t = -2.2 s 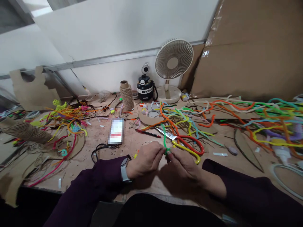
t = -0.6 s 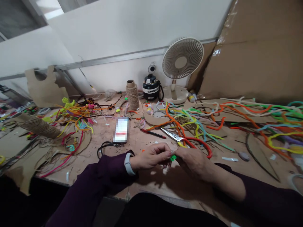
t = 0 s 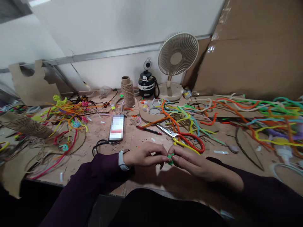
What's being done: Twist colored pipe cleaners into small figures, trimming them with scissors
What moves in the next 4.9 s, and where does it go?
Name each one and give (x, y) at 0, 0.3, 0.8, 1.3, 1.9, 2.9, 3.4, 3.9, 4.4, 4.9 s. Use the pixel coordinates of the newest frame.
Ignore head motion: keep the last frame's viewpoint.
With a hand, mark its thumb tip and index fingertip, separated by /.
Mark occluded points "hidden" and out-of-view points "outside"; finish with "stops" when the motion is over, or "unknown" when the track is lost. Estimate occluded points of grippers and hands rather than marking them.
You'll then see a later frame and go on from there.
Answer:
green pipe cleaner figure: (170, 158) (168, 152) (164, 147) (164, 145) (164, 148) (165, 141) (164, 146) (167, 149) (170, 161) (164, 143)
left hand: (170, 161)/(165, 163) (162, 142)/(163, 152) (166, 139)/(162, 154) (164, 142)/(161, 151) (164, 145)/(160, 151) (159, 134)/(159, 149) (165, 136)/(162, 150) (166, 145)/(162, 151) (170, 162)/(164, 164) (163, 136)/(163, 149)
right hand: (172, 156)/(170, 162) (174, 153)/(168, 154) (172, 148)/(164, 146) (171, 151)/(163, 147) (169, 151)/(165, 152) (167, 145)/(166, 149) (172, 146)/(165, 145) (173, 148)/(171, 153) (170, 158)/(173, 165) (174, 145)/(165, 143)

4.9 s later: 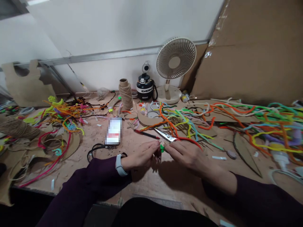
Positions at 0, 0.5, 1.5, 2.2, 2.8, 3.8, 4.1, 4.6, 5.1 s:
green pipe cleaner figure: (162, 148) (163, 149) (153, 132) (151, 129) (147, 124) (156, 137) (156, 137) (159, 138) (159, 141)
red and yellow handled scissors: (177, 141) (177, 141) (176, 142) (179, 145) (185, 143) (181, 149) (180, 150) (180, 152) (193, 130)
left hand: (160, 141)/(160, 154) (162, 147)/(159, 154) (151, 132)/(153, 138) (150, 130)/(152, 135) (146, 124)/(146, 130) (156, 137)/(157, 145) (156, 139)/(161, 148) (156, 139)/(159, 146) (158, 141)/(158, 147)
right hand: (172, 150)/(163, 148) (171, 149)/(165, 148) (180, 149)/(178, 143) (182, 151)/(190, 153) (188, 158)/(182, 142) (179, 163)/(179, 148) (179, 158)/(181, 149) (178, 158)/(184, 154) (193, 137)/(199, 134)

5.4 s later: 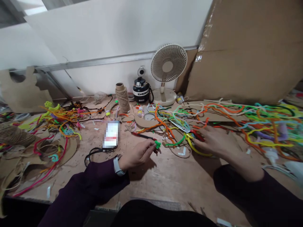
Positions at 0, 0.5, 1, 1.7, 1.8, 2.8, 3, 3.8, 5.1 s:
green pipe cleaner figure: (157, 144) (164, 156) (160, 160) hidden hidden (157, 161) (156, 160) (141, 147) hidden
small yellow pipe cleaner figure: (129, 162) (129, 162) (129, 162) (129, 162) (129, 162) (134, 155) (141, 153) (143, 155) (148, 161)
left hand: (156, 147)/(158, 151) (161, 161)/(161, 159) (150, 156)/(150, 151) (147, 147)/(145, 144) (148, 148)/(146, 144) (136, 156)/(134, 155) (137, 154)/(136, 149) (139, 155)/(141, 145) (152, 166)/(148, 153)
right hand: (192, 136)/(196, 135) (169, 158)/(165, 157) (167, 171)/(163, 164) (166, 191)/(154, 160) (166, 190)/(154, 159) (161, 163)/(159, 160) (160, 163)/(157, 160) (145, 157)/(145, 155) (165, 146)/(162, 142)

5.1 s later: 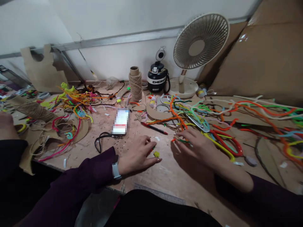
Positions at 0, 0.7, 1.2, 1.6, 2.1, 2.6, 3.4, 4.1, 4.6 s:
short green pipe cleaner length: (186, 142) (187, 143) (213, 133) hidden hidden hidden hidden hidden hidden
long orange pipe cleaner: (180, 121) (180, 121) (180, 121) (186, 127) (194, 130) (192, 148) (164, 146) (166, 139) (170, 129)
small yellow pipe cleaner figure: (156, 154) (147, 140) stops
left hand: (161, 160)/(158, 146) (145, 142)/(151, 135) (144, 140)/(149, 137) (150, 148)/(154, 144) (155, 151)/(158, 147) (171, 139)/(174, 135) (165, 142)/(175, 152) (148, 123)/(154, 132) (143, 120)/(148, 122)
right hand: (178, 142)/(175, 138) (197, 141)/(189, 136) (218, 130)/(208, 121) (183, 125)/(182, 118) (192, 121)/(191, 121) (189, 133)/(186, 131) (177, 159)/(170, 156) (194, 154)/(191, 157) (211, 137)/(205, 140)

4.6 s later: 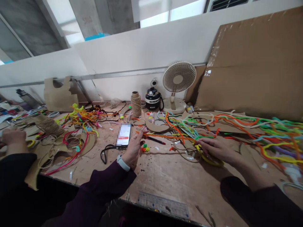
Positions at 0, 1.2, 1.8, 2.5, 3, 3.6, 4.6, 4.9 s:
long orange pipe cleaner: (166, 136) (169, 134) (171, 134) (169, 144) (168, 140) (172, 145) (172, 149) (176, 152)
left hand: (144, 130)/(148, 132) (155, 116)/(158, 120) (162, 121)/(162, 127) (163, 133)/(161, 137) (151, 132)/(152, 127) (164, 146)/(165, 147) (165, 145)/(161, 156) (164, 145)/(160, 156)
right hand: (197, 142)/(196, 147) (166, 132)/(165, 136) (168, 129)/(167, 135) (170, 141)/(169, 146) (169, 140)/(170, 145) (169, 140)/(170, 144) (166, 142)/(168, 145) (168, 142)/(169, 146)

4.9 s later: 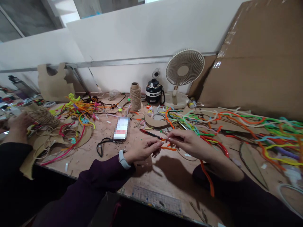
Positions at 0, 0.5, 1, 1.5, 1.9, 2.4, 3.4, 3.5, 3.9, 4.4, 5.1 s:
long orange pipe cleaner: (174, 149) (170, 145) (171, 137) (170, 140) (167, 149) (159, 140) (160, 141) (157, 145) (161, 151) (163, 150) (162, 139)
left hand: (162, 143)/(158, 152) (160, 142)/(156, 151) (158, 136)/(156, 146) (160, 141)/(157, 149) (161, 141)/(157, 150) (157, 135)/(155, 144) (155, 132)/(153, 140) (156, 133)/(154, 141) (156, 132)/(154, 141) (157, 134)/(156, 145) (157, 134)/(157, 142)
right hand: (167, 140)/(168, 143) (166, 141)/(168, 144) (164, 141)/(168, 145) (164, 146)/(169, 150) (165, 137)/(168, 141) (161, 143)/(164, 147) (157, 140)/(161, 148) (159, 136)/(163, 148) (163, 132)/(165, 148) (161, 136)/(169, 148) (163, 137)/(169, 146)

